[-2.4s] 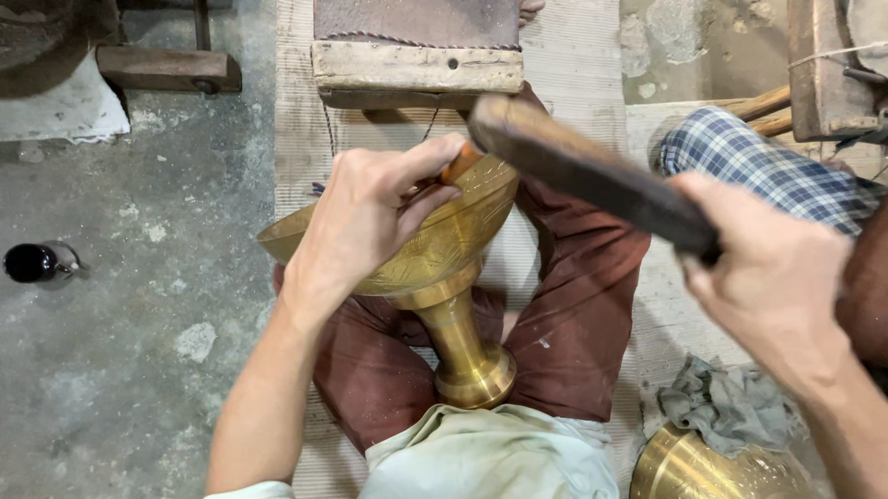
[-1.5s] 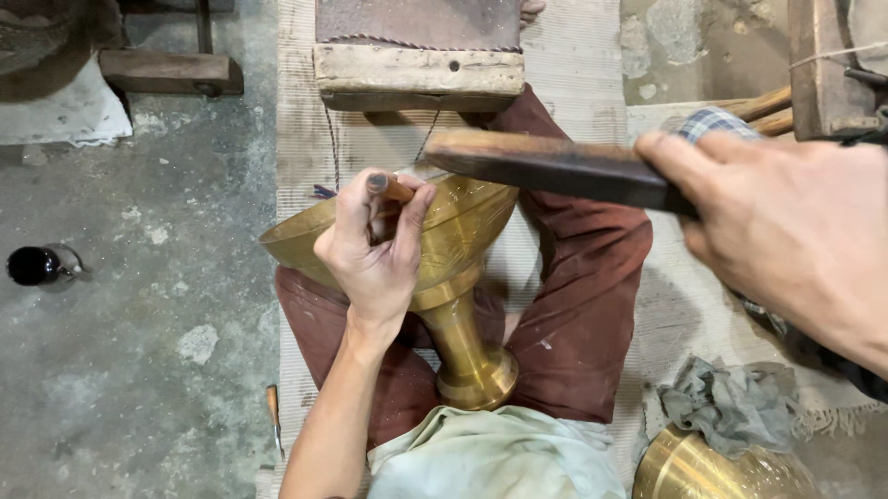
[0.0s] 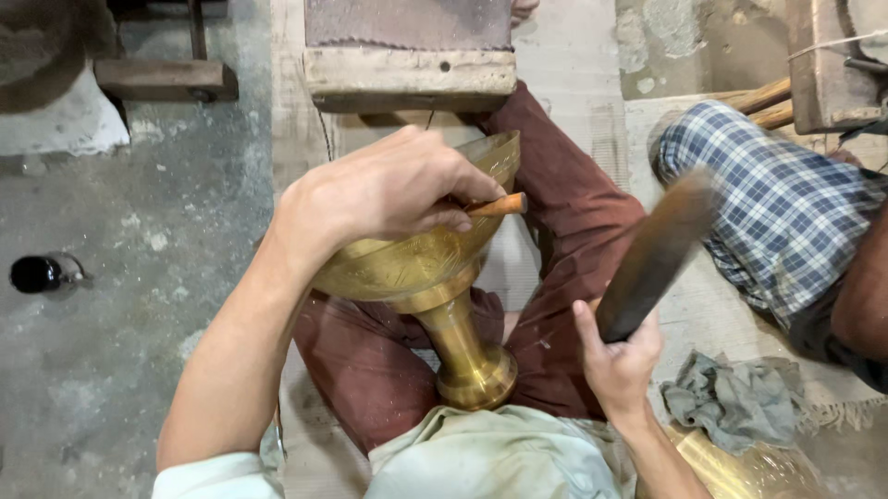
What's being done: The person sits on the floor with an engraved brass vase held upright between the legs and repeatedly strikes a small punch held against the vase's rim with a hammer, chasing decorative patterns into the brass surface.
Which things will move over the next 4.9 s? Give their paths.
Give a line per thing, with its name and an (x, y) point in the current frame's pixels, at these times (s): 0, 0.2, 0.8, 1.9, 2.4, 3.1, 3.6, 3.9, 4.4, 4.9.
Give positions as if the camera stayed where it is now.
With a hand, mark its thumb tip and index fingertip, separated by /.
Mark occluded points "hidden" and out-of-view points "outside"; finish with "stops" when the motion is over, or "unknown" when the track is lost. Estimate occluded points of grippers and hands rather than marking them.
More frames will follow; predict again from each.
dark wooden mallet stick: (655, 261) (582, 255) (685, 192) (630, 233) (578, 264) (646, 262) (559, 246) (656, 197) (577, 182) (547, 171)
small orange-handled punch: (495, 207) (485, 165) (486, 172) (470, 178) (491, 215) (489, 210) (452, 164) (456, 172) (445, 176) (412, 187)
left hand: (465, 233)/(505, 195) (482, 197)/(514, 154) (465, 200)/(503, 145) (462, 208)/(481, 154) (441, 216)/(503, 196) (446, 219)/(501, 196) (446, 201)/(458, 145) (451, 207)/(467, 160) (443, 205)/(447, 157) (424, 202)/(411, 159)
right hand: (576, 302)/(605, 288) (576, 311)/(598, 280) (610, 272)/(644, 245) (627, 271)/(644, 236) (581, 308)/(616, 285) (585, 311)/(615, 291) (587, 302)/(602, 263) (612, 269)/(639, 240) (651, 238)/(662, 193) (667, 205)/(646, 165)

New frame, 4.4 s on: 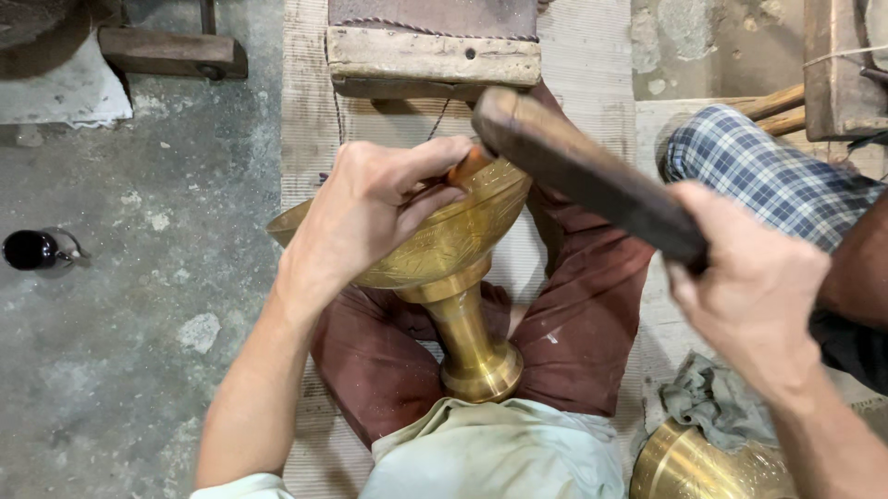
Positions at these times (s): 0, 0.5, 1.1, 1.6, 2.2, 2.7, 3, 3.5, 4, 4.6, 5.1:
dark wooden mallet stick: (594, 177) (570, 164) (609, 191) (586, 200) (649, 167) (548, 156) (538, 149) (509, 165) (575, 147) (691, 206) (588, 233)
small orange-handled punch: (468, 165) (432, 175) (469, 164) (476, 179) (462, 169) (406, 184) (382, 191) (402, 182) (423, 172) (485, 187) (483, 159)
left hand: (463, 194)/(472, 145) (442, 190)/(433, 146) (459, 202)/(476, 146) (445, 202)/(494, 153) (447, 200)/(464, 149) (419, 179)/(412, 159) (406, 191)/(377, 167) (409, 191)/(374, 172) (437, 185)/(418, 142) (467, 211)/(493, 165) (469, 193)/(499, 128)
right hand: (666, 237)/(680, 192) (690, 203)/(671, 163) (587, 262)/(614, 238) (631, 254)/(642, 217) (671, 236)/(691, 181) (686, 185)/(668, 111) (699, 183)/(664, 106) (656, 156)/(634, 100) (683, 189)/(682, 116) (627, 265)/(661, 245) (568, 297)/(598, 267)

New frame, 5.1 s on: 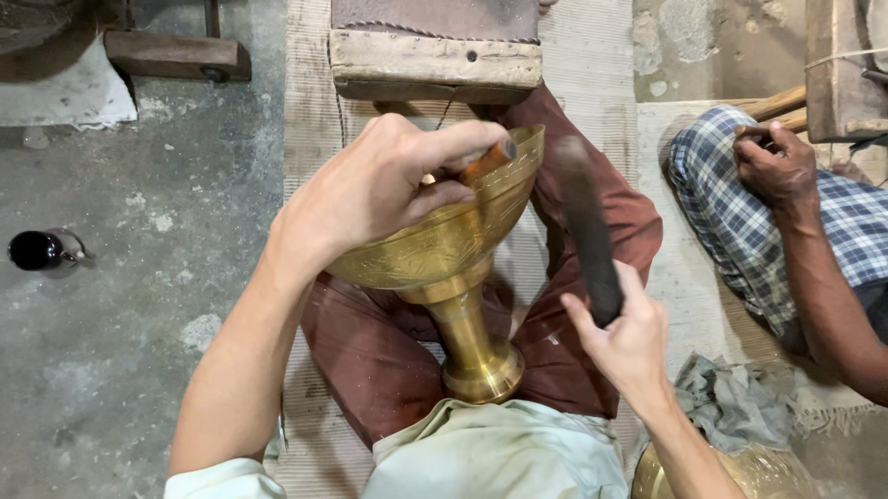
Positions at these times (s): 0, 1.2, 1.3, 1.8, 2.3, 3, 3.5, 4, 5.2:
dark wooden mallet stick: (590, 236) (588, 213) (613, 216) (668, 143) (582, 245) (596, 266) (606, 272) (564, 233) (549, 153)
small orange-handled punch: (484, 162) (486, 178) (461, 172) (429, 179) (484, 206) (482, 219) (480, 223) (461, 177) (408, 179)
left hand: (470, 196)/(500, 131) (464, 206)/(504, 156) (450, 205)/(471, 153) (432, 202)/(432, 153) (454, 220)/(496, 189) (454, 224)/(496, 197) (449, 222)/(489, 202) (448, 208)/(471, 161) (422, 196)/(406, 161)
right hand: (570, 299)/(599, 269) (615, 285)/(627, 240) (619, 278)/(641, 239) (649, 235)/(689, 173) (614, 286)/(626, 257) (603, 299)/(631, 267) (600, 305)/(628, 275) (611, 290)/(611, 240) (663, 184)/(654, 130)

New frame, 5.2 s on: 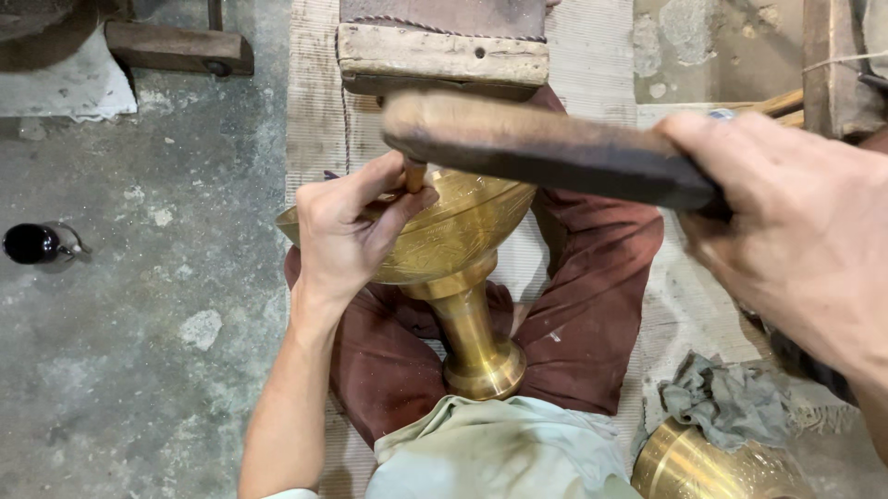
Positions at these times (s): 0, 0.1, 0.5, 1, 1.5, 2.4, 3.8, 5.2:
dark wooden mallet stick: (558, 150) (580, 101) (552, 176) (564, 205) (571, 198) (537, 157) (514, 136) (554, 227)
small orange-handled punch: (415, 175) (415, 172) (408, 179) (447, 179) (451, 190) (410, 186) (384, 193) (461, 172)
left hand: (429, 191)/(413, 157) (424, 188)/(413, 153) (417, 183)/(415, 155) (436, 205)/(461, 154) (434, 213)/(463, 164) (413, 199)/(408, 176) (410, 188)/(386, 162) (452, 202)/(474, 154)
right hand: (670, 181)/(663, 127) (660, 167)/(653, 85) (668, 219)/(649, 171) (633, 256)/(625, 211) (635, 236)/(633, 199) (678, 198)/(656, 132) (670, 145)/(626, 64) (596, 290)/(598, 243)

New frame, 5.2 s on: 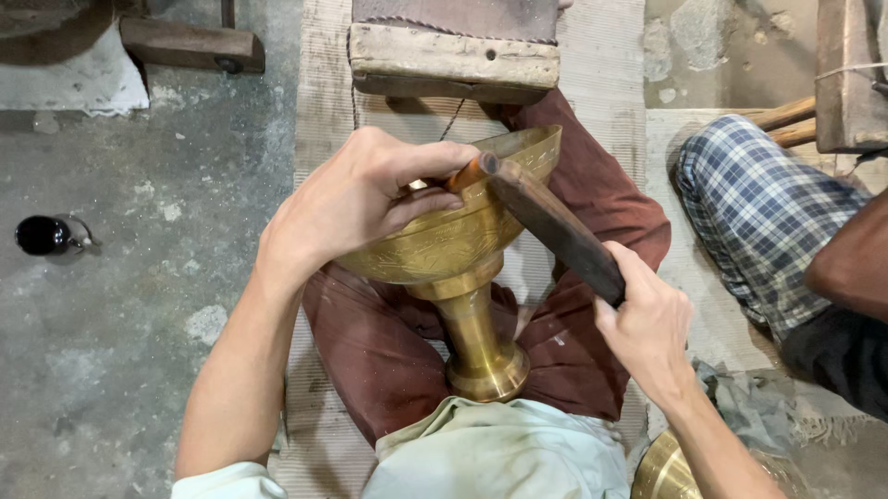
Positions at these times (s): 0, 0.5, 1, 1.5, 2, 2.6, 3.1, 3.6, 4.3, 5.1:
dark wooden mallet stick: (561, 230) (628, 237) (573, 232) (573, 168) (564, 145) (559, 230) (639, 213) (625, 246) (639, 260) (637, 272)
small orange-handled punch: (469, 173) (483, 194) (472, 197) (320, 206) (446, 173) (524, 142) (530, 147) (543, 173) (543, 189) (539, 189)
left hand: (459, 203)/(482, 156) (455, 213)/(485, 183) (454, 218)/(478, 182) (332, 226)/(323, 190) (443, 195)/(440, 163) (517, 172)/(531, 117) (516, 174)/(543, 127) (512, 197)/(563, 161) (509, 210)/(549, 179) (503, 209)/(543, 177)
right hand: (602, 294)/(604, 248) (617, 264)/(646, 236) (620, 290)/(630, 246) (534, 254)/(556, 217) (532, 213)/(545, 191) (561, 279)/(578, 245) (637, 251)/(665, 208) (601, 292)/(634, 254) (582, 306)/(608, 282) (590, 303)/(619, 282)

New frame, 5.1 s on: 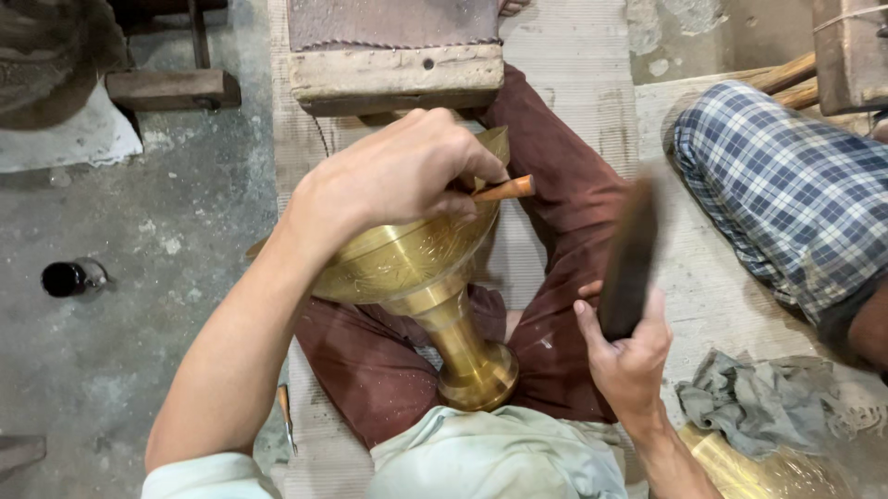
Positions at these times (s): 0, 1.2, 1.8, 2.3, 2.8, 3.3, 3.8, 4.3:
dark wooden mallet stick: (629, 263) (632, 157) (686, 125) (551, 203) (611, 199) (636, 134) (509, 149) (489, 184)
small orange-handled punch: (504, 190) (472, 151) (440, 156) (470, 157) (479, 166) (451, 158) (395, 183) (377, 228)
left hand: (469, 215)/(506, 178) (466, 176)/(481, 125) (443, 191)/(435, 138) (467, 189)/(484, 133) (456, 192)/(485, 152) (448, 186)/(450, 139) (419, 187)/(393, 174) (402, 203)/(385, 204)
right hand: (583, 299)/(610, 276) (638, 211)/(669, 154) (633, 173)/(661, 128) (580, 252)/(586, 197) (601, 240)/(637, 189) (634, 205)/(667, 138) (667, 179)/(613, 116) (648, 173)/(594, 108)

